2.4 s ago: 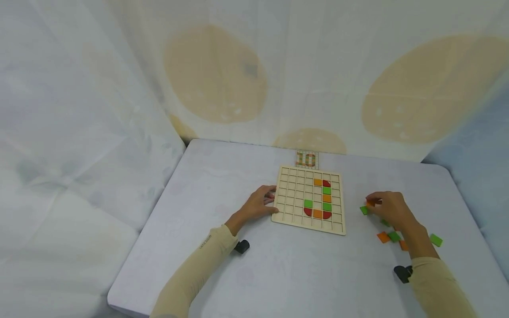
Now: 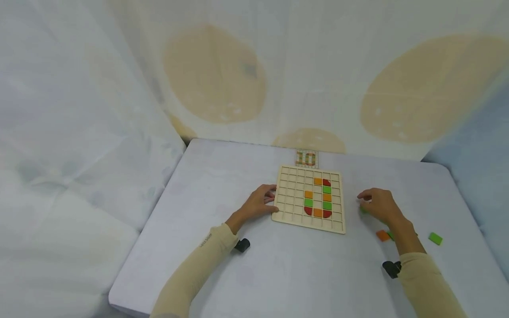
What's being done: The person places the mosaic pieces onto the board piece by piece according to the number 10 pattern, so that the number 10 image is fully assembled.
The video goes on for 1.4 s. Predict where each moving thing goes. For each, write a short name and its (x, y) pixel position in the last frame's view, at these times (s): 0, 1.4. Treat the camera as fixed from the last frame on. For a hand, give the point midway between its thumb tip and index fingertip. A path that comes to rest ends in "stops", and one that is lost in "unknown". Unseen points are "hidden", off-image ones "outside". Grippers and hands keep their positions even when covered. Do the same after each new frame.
green square tile: (363, 210) (343, 194)

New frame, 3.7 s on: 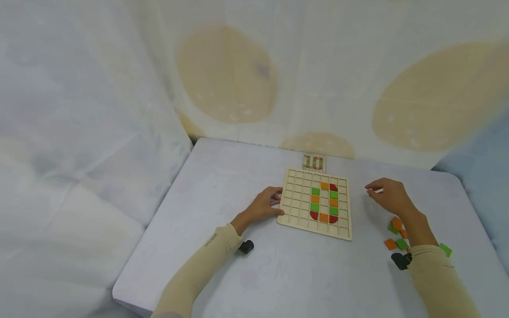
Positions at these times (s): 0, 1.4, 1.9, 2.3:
red quarter-circle tile: hidden (418, 240) (420, 234) (375, 203)

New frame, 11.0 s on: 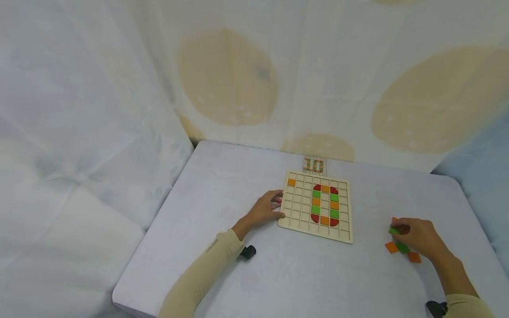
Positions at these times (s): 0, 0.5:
green square tile: (394, 231) (380, 218)
right hand: (393, 232) (379, 221)

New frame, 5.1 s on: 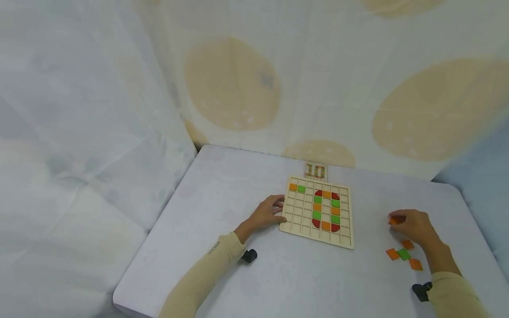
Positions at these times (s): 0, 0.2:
orange square tile: (394, 221) (376, 212)
right hand: (390, 222) (375, 214)

